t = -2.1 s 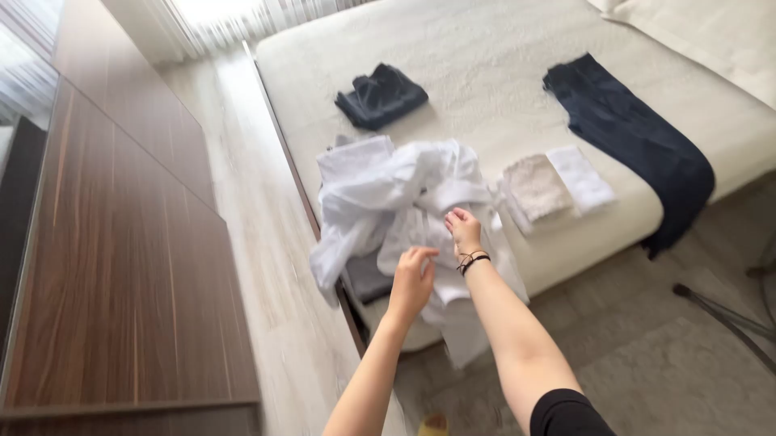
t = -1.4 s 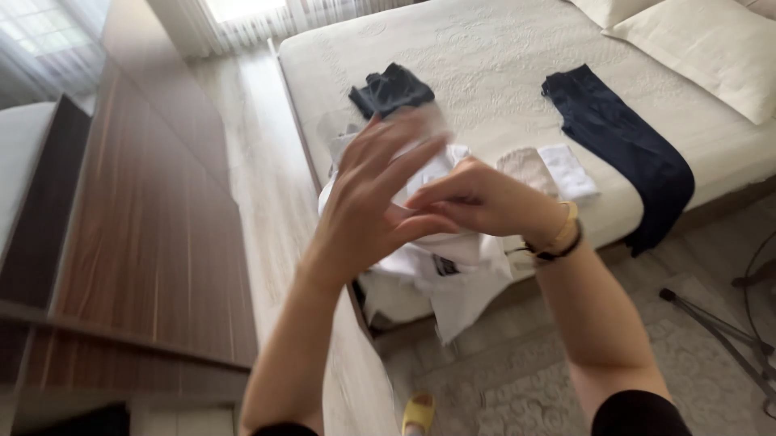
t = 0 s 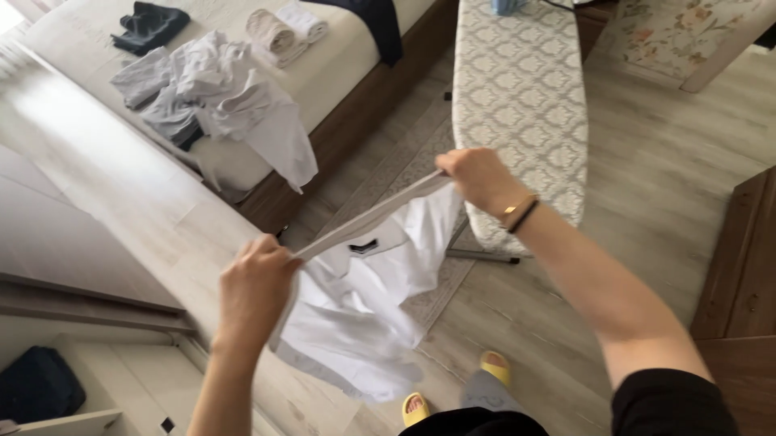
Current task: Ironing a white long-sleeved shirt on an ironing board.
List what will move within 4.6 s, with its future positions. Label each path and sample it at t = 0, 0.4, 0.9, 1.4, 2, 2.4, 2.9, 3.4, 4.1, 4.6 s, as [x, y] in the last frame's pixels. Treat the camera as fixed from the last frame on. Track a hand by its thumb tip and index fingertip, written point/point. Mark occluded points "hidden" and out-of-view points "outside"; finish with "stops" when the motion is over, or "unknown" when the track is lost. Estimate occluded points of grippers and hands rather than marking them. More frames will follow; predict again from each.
white long-sleeved shirt: [361, 291] [422, 287] [461, 249] [463, 134] [461, 70] [539, 76] [532, 103] [543, 91] stops
blue steam iron: [506, 6] [506, 6] [506, 6] [506, 6] [506, 6] [506, 6] [506, 6] outside [607, 61] [599, 132]
left hand: [301, 260]/[289, 266] [340, 281]/[345, 278] [408, 279]/[411, 282] [407, 128]/[412, 128] [441, 103]/[448, 108] [578, 131]/[573, 127] [593, 126]/[583, 114] outside [577, 150]/[578, 156] [583, 184]/[587, 187]
right hand: [458, 165]/[452, 173] [484, 147]/[483, 151] [485, 99]/[485, 99] outside outside outside/[593, 0] [622, 26]/[613, 26] outside [635, 48]/[617, 39] [631, 121]/[612, 112]

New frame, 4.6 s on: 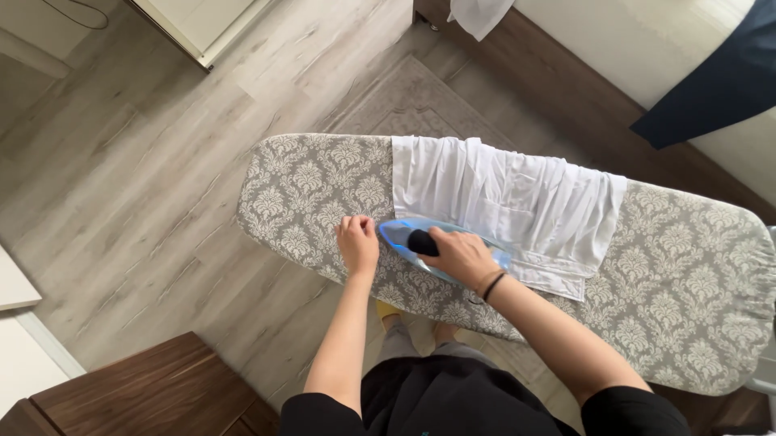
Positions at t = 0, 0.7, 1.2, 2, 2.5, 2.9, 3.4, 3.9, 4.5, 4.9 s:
blue steam iron: [436, 249] [440, 252] [456, 248] [467, 242] [528, 249] [548, 260] [615, 272] [647, 285] [643, 287] [521, 255]
left hand: [369, 221]/[368, 227] [374, 214]/[378, 208] [383, 220]/[386, 211] [374, 217]/[379, 209] [430, 225]/[439, 208] [456, 227]/[471, 208] [478, 252]/[483, 235] [474, 253]/[480, 235] [469, 253]/[471, 226] [409, 240]/[418, 226]
right hand: [419, 257]/[437, 242] [431, 260]/[445, 244] [443, 251]/[460, 239] [454, 252]/[471, 238] [513, 262]/[524, 244] [530, 271]/[545, 259] [598, 283]/[610, 267] [633, 296]/[643, 281] [629, 299]/[641, 283] [497, 269]/[517, 252]

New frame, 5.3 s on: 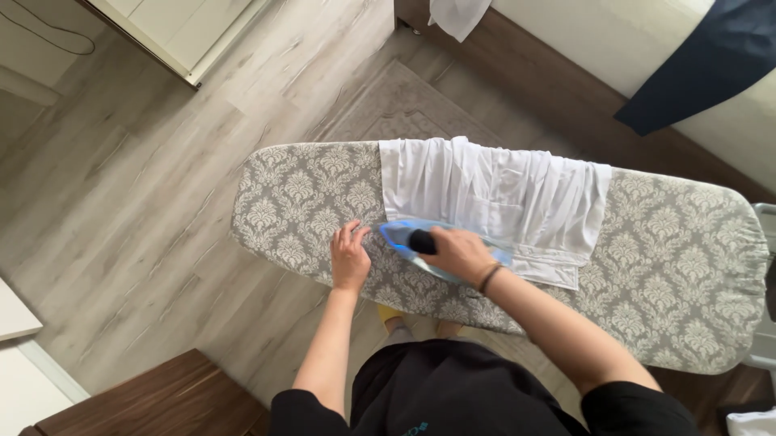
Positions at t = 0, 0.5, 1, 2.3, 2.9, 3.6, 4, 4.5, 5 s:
white long-sleeved shirt: [495, 203] [495, 203] [495, 203] [495, 203] [495, 203] [495, 203] [490, 190] [467, 185] [469, 188]
blue steam iron: [436, 247] [413, 246] [431, 238] [554, 264] [612, 275] [680, 226] [688, 241] stops
left hand: [358, 243]/[366, 229] [358, 231]/[366, 220] [376, 224]/[387, 210] [520, 286]/[536, 256] [587, 288]/[603, 256] [558, 299]/[578, 284] [455, 263]/[462, 255] [401, 231]/[408, 228] [381, 220]/[378, 209]
right hand: [419, 255]/[435, 241] [398, 258]/[414, 244] [416, 250]/[426, 238] [531, 280]/[536, 258] [591, 270]/[594, 264] [656, 261]/[689, 252] [544, 260]/[560, 247] [520, 260]/[517, 258] [538, 254]/[547, 251]

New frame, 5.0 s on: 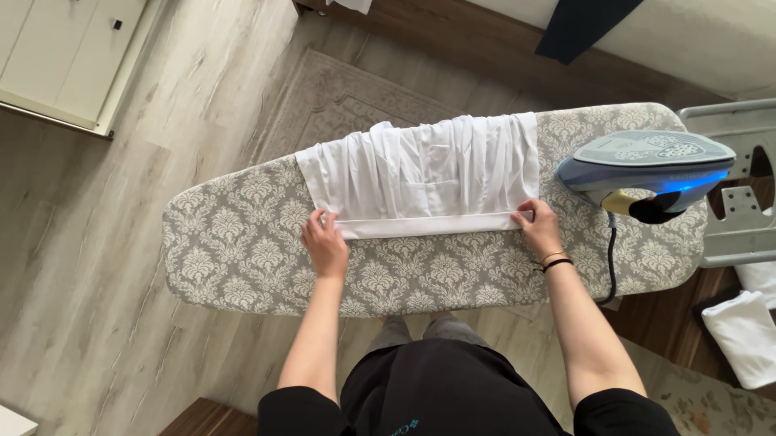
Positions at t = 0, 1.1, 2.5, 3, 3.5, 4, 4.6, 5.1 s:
blue steam iron: [645, 173] [645, 173] [421, 246] [404, 246] [491, 230] [516, 224] [614, 130] [597, 182]
left hand: [350, 233]/[344, 222] [452, 257]/[444, 222] [328, 249]/[318, 222] [315, 263]/[297, 237] [389, 257]/[385, 225] [432, 247]/[431, 216] [460, 232]/[465, 226] [477, 226]/[477, 216]
right hand: [510, 216]/[518, 210] [604, 212]/[654, 214] [406, 261]/[417, 247] [389, 263]/[397, 247] [488, 241]/[497, 228] [523, 235]/[528, 220] [621, 167]/[653, 144] [584, 216]/[601, 209]

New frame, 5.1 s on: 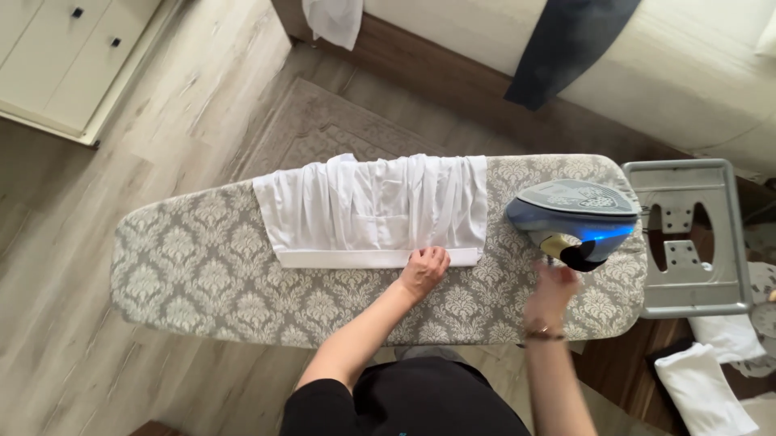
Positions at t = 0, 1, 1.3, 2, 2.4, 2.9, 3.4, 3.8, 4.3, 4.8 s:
white long-sleeved shirt: [373, 212] [203, 106] [136, 97] [200, 198] [226, 236] [229, 248] [238, 259] [240, 252] [244, 256] [254, 254]
left hand: [440, 262]/[441, 252] [158, 58]/[161, 39] outside [117, 248]/[121, 244] [117, 296]/[121, 284] [172, 203]/[168, 188] [192, 224]/[190, 221] [173, 312]/[183, 299] [154, 334]/[155, 332] [138, 331]/[140, 328]
right hand: [542, 262]/[559, 257] [313, 86]/[312, 73] [367, 89]/[368, 84] [382, 232]/[381, 233] [387, 300]/[388, 293] [372, 185]/[386, 189] [394, 182]/[410, 195] [393, 265]/[403, 270] [410, 259]/[420, 268] [421, 269]/[433, 281]

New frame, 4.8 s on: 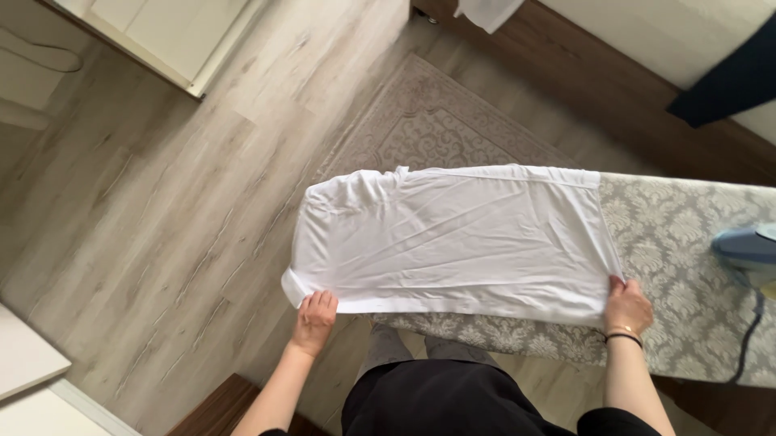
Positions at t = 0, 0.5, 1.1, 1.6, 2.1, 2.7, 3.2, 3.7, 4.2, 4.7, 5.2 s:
white long-sleeved shirt: [451, 242] [433, 245] [446, 248] [446, 246] [457, 246] stops
blue steam iron: [746, 251] [746, 251] [746, 251] [746, 251] [746, 251] [746, 251] [746, 251] [734, 223] [511, 253] [482, 221] [455, 201]
left hand: [331, 308]/[332, 306] [460, 317]/[470, 308] [437, 313]/[443, 308] [382, 315]/[386, 310] [451, 290]/[435, 259] [512, 250]/[509, 221] outside outside [475, 265]/[453, 244] [462, 288]/[419, 253] [463, 291]/[419, 253]
right hand: [614, 272]/[622, 286] [569, 177]/[583, 185] [592, 225]/[602, 239] [610, 287]/[615, 295] [430, 258]/[426, 230] [523, 254]/[523, 227] outside outside [519, 264]/[525, 230] [472, 221]/[474, 192] [442, 199]/[443, 169]

